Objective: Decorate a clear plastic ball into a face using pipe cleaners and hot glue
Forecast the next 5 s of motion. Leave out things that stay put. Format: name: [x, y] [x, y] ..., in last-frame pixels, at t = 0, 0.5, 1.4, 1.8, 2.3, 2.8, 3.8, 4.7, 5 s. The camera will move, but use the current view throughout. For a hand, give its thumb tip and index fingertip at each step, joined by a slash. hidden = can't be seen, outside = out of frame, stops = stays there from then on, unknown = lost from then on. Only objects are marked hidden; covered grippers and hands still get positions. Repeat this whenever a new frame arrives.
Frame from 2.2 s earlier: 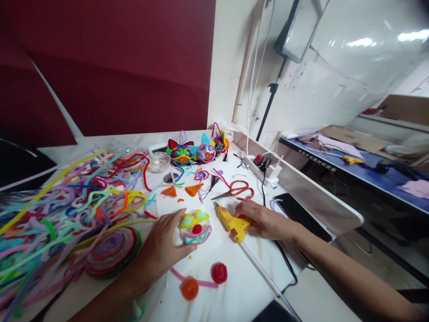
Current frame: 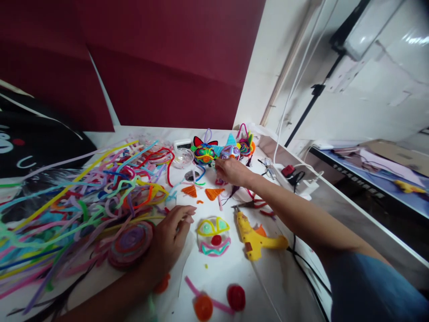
clear plastic ball with pipe cleaner clown face: [213, 236] [213, 236] [214, 234] [214, 233] [216, 211] [221, 203] [219, 220] [215, 233] [217, 234]
mint green pipe cleaner loop: [213, 164] [241, 204] [246, 205] stops
left hand: [189, 218]/[195, 212] [193, 221]/[197, 214] [211, 255]/[209, 209] [211, 250]/[212, 207] [212, 224]/[212, 185] [215, 215]/[220, 181] [208, 228]/[218, 200] [204, 244]/[211, 205] [202, 245]/[213, 207]
right hand: [219, 172]/[217, 170] [250, 202]/[246, 205] [301, 262]/[284, 259] [303, 268]/[287, 268] [295, 267]/[281, 263] [297, 270]/[285, 267] [295, 273]/[279, 270] [234, 184]/[227, 184] [213, 178]/[212, 171]

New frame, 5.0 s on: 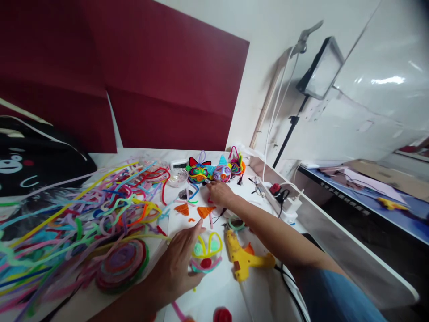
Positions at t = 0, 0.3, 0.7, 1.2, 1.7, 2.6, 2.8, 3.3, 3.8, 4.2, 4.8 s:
clear plastic ball with pipe cleaner clown face: [206, 251] [206, 251] [205, 252] [206, 252] [207, 252] [205, 244] [206, 243] [208, 249] [209, 248] [215, 231] [208, 246]
left hand: [192, 265]/[202, 224] [191, 265]/[202, 223] [192, 266]/[202, 224] [192, 264]/[201, 223] [193, 266]/[202, 224] [195, 258]/[199, 218] [196, 256]/[199, 219] [197, 257]/[203, 225] [201, 258]/[202, 221] [190, 237]/[186, 208] [190, 234]/[193, 227]

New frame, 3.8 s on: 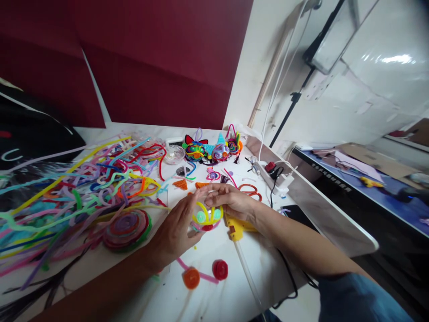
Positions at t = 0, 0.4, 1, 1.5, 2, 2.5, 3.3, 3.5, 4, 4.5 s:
clear plastic ball with pipe cleaner clown face: [207, 216] [212, 201] [206, 214] [205, 216] [203, 215] [203, 216] [202, 223] [202, 223] [206, 226] [206, 226]
left hand: [199, 225]/[200, 191] [188, 207]/[183, 182] [189, 204]/[191, 199] [193, 208]/[195, 207] [196, 209]/[195, 210] [195, 207]/[194, 207] [193, 208]/[189, 202] [191, 210]/[189, 202] [189, 205]/[186, 200] [189, 204]/[188, 201]
right hand: [209, 207]/[200, 194] [216, 193]/[208, 182] [208, 205]/[200, 197] [208, 206]/[198, 197] [204, 203]/[202, 198] [210, 239]/[197, 200] [208, 243]/[196, 200] [206, 244]/[196, 201] [240, 194]/[232, 195] [261, 232]/[256, 236]

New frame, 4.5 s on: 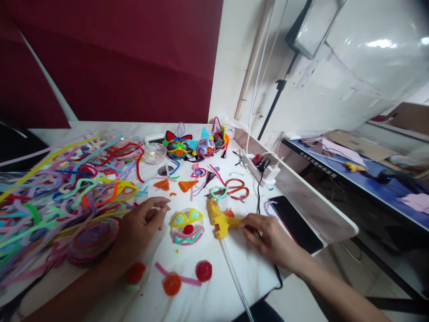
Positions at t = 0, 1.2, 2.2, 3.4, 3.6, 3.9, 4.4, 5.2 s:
short teal pipe cleaner piece: outside outside [80, 316] hidden hidden hidden hidden hidden
left hand: [167, 207]/[168, 204] [130, 285]/[141, 275] [97, 299]/[91, 305] [163, 222]/[175, 224] [163, 222]/[175, 224] [168, 222]/[177, 223] [171, 220]/[176, 222] [167, 220]/[174, 224]
right hand: [245, 229]/[240, 234] [243, 249]/[238, 242] [239, 257]/[241, 246] [242, 248]/[240, 244] [242, 247]/[241, 245] [239, 248]/[238, 247] [237, 246]/[236, 244] [237, 248]/[235, 245]

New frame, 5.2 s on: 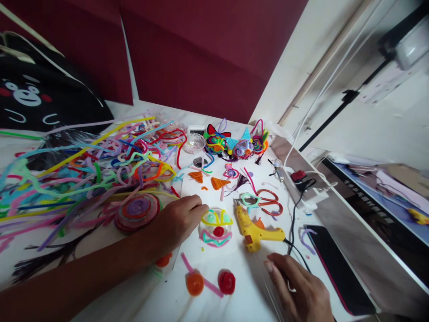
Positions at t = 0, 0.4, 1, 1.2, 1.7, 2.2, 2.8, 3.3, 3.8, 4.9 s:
short teal pipe cleaner piece: hidden hidden [224, 242] [225, 251] [222, 254] [226, 275] [218, 265] [216, 263] [212, 259] [206, 259]
left hand: [200, 212]/[204, 218] [206, 221]/[212, 228] [215, 240]/[221, 241] [214, 247]/[223, 251] [214, 250]/[223, 257] [215, 264]/[222, 277] [205, 257]/[216, 266] [204, 257]/[211, 270] [203, 254]/[207, 266] [189, 256]/[198, 262]
right hand: [271, 270]/[266, 264] [244, 249]/[239, 235] [229, 244]/[235, 253] [229, 260]/[233, 264] [220, 268]/[226, 269] [248, 220]/[252, 226] [230, 186]/[228, 187] [233, 184]/[232, 185] [254, 184]/[251, 183] [230, 174]/[231, 173]

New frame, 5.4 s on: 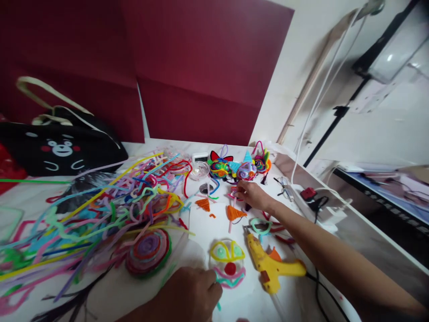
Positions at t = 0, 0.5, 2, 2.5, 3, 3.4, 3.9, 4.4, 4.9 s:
short teal pipe cleaner piece: [218, 305] [204, 299] stops
tangled bunch of colorful pipe cleaners: [121, 204] [121, 204] [85, 205] [64, 213] [73, 208] [82, 204] stops
small pink and orange pipe cleaner ring: hidden hidden [168, 190] [168, 190] [168, 190] [169, 189] [134, 165] [128, 169] [137, 178]
left hand: [207, 301]/[208, 304] [190, 240]/[195, 243] [103, 170]/[110, 160] [90, 180]/[98, 169] unknown

